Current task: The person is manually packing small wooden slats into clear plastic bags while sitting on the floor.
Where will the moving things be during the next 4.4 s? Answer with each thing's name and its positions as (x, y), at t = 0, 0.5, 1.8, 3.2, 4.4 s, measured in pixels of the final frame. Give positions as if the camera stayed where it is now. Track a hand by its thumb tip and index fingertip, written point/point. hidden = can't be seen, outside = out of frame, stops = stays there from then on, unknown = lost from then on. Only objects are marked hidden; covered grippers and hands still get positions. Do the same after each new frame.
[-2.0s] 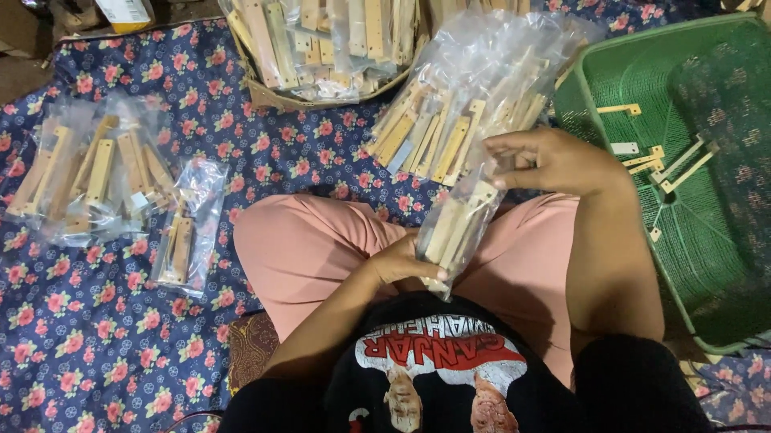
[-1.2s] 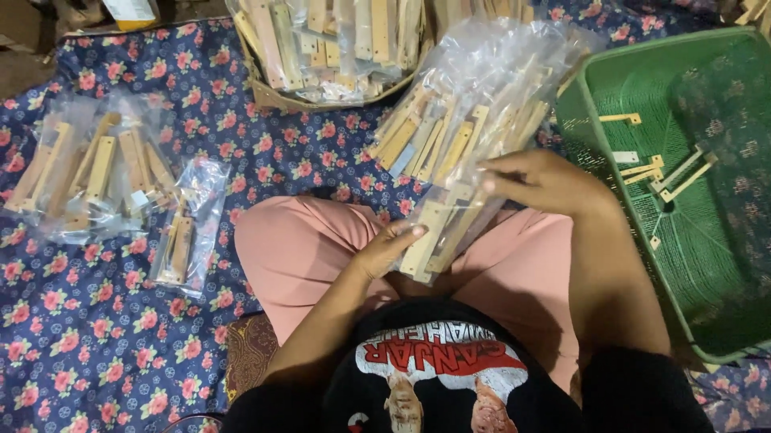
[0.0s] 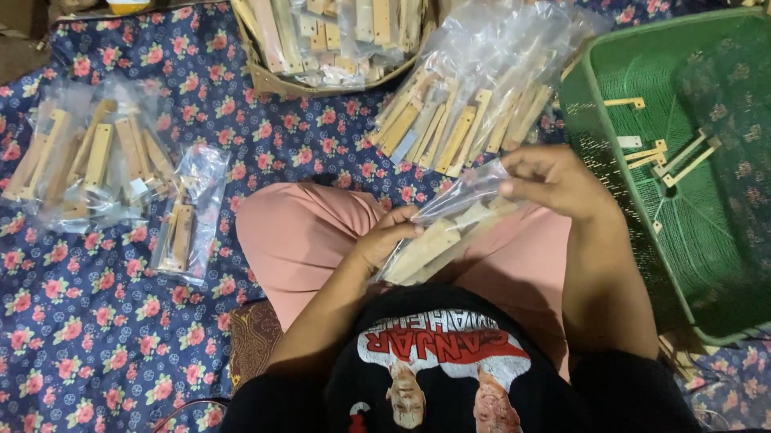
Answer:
clear plastic bag of wooden slats: (452, 229) (482, 209) (472, 130) (524, 147) (512, 111)
left hand: (423, 228)/(424, 222) (423, 226)/(458, 239) (452, 186)/(448, 163) (523, 124)/(532, 119) (435, 150)/(416, 108)
right hand: (502, 192)/(497, 177) (542, 164)/(531, 154) (604, 70)/(604, 44) (566, 137)/(564, 124) (513, 94)/(536, 70)

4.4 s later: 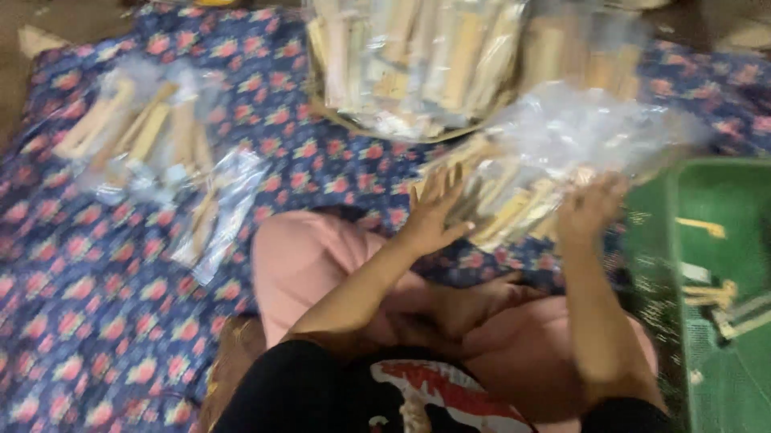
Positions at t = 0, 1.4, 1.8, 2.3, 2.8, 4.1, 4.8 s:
clear plastic bag of wooden slats: (217, 216) (263, 192) (395, 219) (440, 254) (471, 261) (470, 259) (430, 281)
short wooden slat: (691, 347) (691, 347) (691, 347) (691, 347) (691, 347) outside hidden
long pale notched wooden slat: (693, 380) (693, 380) (693, 380) (693, 380) (693, 380) (723, 354) (420, 222)
left hand: (471, 227)/(464, 179) (249, 206)/(241, 192) (418, 217)/(415, 226) (474, 283)/(468, 275) (464, 271)/(459, 264) (437, 248)/(445, 240) (417, 252)/(421, 252)
right hand: (575, 184)/(608, 169) (277, 169)/(264, 160) (406, 250)/(417, 199) (452, 311)/(480, 245) (479, 317)/(497, 279) (759, 391)/outside (439, 272)/(448, 260)

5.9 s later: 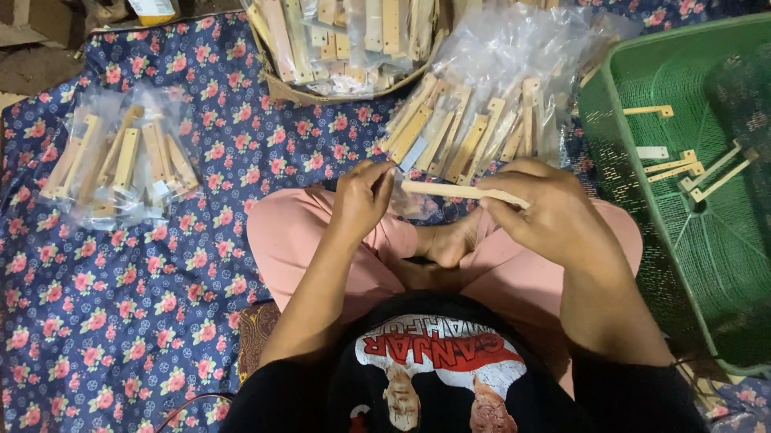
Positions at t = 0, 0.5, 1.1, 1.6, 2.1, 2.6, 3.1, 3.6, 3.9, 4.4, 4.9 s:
clear plastic bag of wooden slats: (412, 200) (403, 197) (371, 174) (357, 173) (377, 166) (426, 182) (452, 186) (529, 135) (533, 116) (523, 128) (523, 128)
long pale notched wooden slat: (464, 192) (403, 177) hidden hidden hidden hidden hidden hidden hidden hidden hidden
left hand: (393, 172)/(398, 167) (387, 168)/(393, 165) (356, 154)/(363, 153) (353, 157)/(358, 153) (340, 190)/(354, 139) (406, 227)/(413, 214) (426, 233)/(435, 212) (496, 185)/(492, 178) (511, 168)/(504, 177) (450, 196)/(449, 202) (218, 181)/(197, 177)
right hand: (491, 200)/(478, 191) (406, 180)/(391, 165) (379, 192)/(388, 184) (379, 184)/(373, 183) (366, 152)/(368, 149) (443, 109)/(446, 105) (455, 152)/(466, 147) (555, 69)/(553, 75) (552, 75)/(593, 42) (499, 100)/(527, 69) (369, 186)/(368, 149)

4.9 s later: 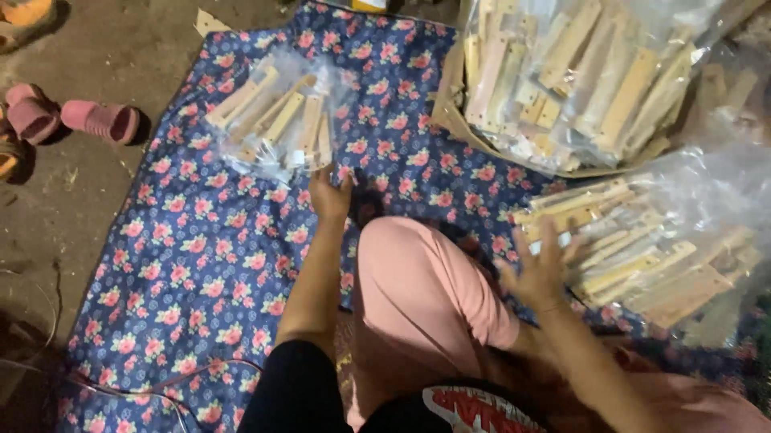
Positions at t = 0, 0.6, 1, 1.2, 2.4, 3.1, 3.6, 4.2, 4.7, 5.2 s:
clear plastic bag of wooden slats: (311, 130) (325, 145) (371, 173) (374, 171) (624, 350) (635, 340) (630, 337) (614, 326) (615, 324) (629, 335)
left hand: (348, 176)/(332, 165) (346, 194)/(344, 197) (361, 197)/(342, 183) (375, 193)/(360, 185) (573, 314)/(579, 317) (585, 295)/(582, 285) (624, 308)/(626, 303) (611, 299)/(608, 289) (600, 299)/(604, 286) (612, 295)/(618, 290)
right hand: (496, 261)/(515, 228) (463, 238)/(473, 209) (447, 222)/(451, 198) (442, 214)/(445, 190) (633, 345)/(672, 343) (638, 386)/(643, 391) outside outside outside outside

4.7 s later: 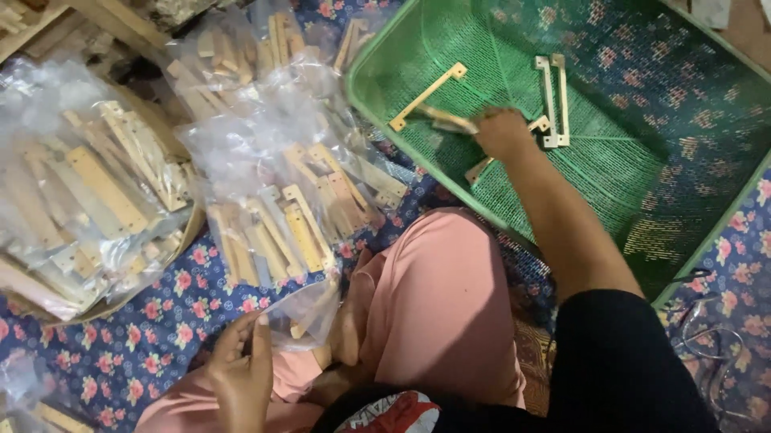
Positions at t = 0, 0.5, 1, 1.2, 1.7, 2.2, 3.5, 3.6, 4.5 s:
clear plastic bag of wooden slats: (301, 315) (291, 331) (317, 344) (328, 349) (314, 354) (325, 348) (336, 334) (334, 341) (300, 356)
short white wooden slat: (455, 127) (350, 258) (294, 371) (302, 381) hidden hidden hidden hidden hidden
long yellow notched wooden slat: (448, 117) (364, 213) (292, 339) (279, 332) outside outside outside outside (284, 392)
left hand: (262, 327)/(256, 314) (257, 321)/(257, 313) (298, 337)/(299, 325) (313, 335)/(317, 324) (286, 335)/(288, 317) (307, 334)/(312, 313) (323, 325)/(321, 310) (322, 333)/(322, 322) (287, 333)/(287, 321)
right hand: (477, 128)/(468, 116) (422, 271)/(401, 228) (362, 332)/(354, 308) (348, 328)/(346, 307) (405, 406)/(388, 372) (380, 402)/(369, 387) (365, 404)/(339, 396) (361, 383)/(343, 368) (309, 370)/(319, 359)

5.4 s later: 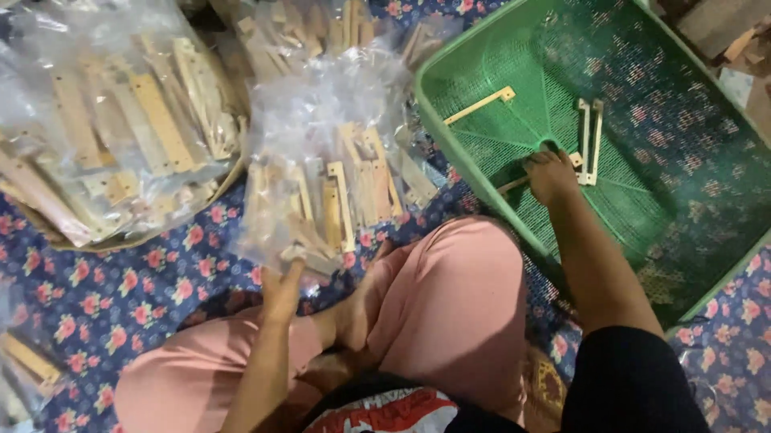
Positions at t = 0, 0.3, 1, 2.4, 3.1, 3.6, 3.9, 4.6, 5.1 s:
clear plastic bag of wooden slats: (289, 241) (276, 229) (277, 234) (317, 261) (318, 266) (353, 230) (338, 235) (347, 249) (347, 249)
bunch of notched wooden slats: (583, 147) (587, 123) (503, 121) (532, 258) (539, 279) hidden hidden hidden hidden
left hand: (308, 254)/(290, 245) (293, 254)/(280, 244) (292, 252)/(279, 246) (324, 260)/(326, 259) (322, 262)/(324, 250) (363, 211)/(366, 211) (331, 203)/(330, 195) (198, 300)/(199, 292) (243, 296)/(243, 286)
right hand: (531, 176)/(527, 167) (580, 148)/(590, 143) (501, 126)/(499, 118) (525, 282)/(528, 282) (514, 302)/(533, 299) (544, 299)/(563, 292) (500, 252)/(511, 239) (276, 281)/(266, 250) (291, 287)/(272, 260)

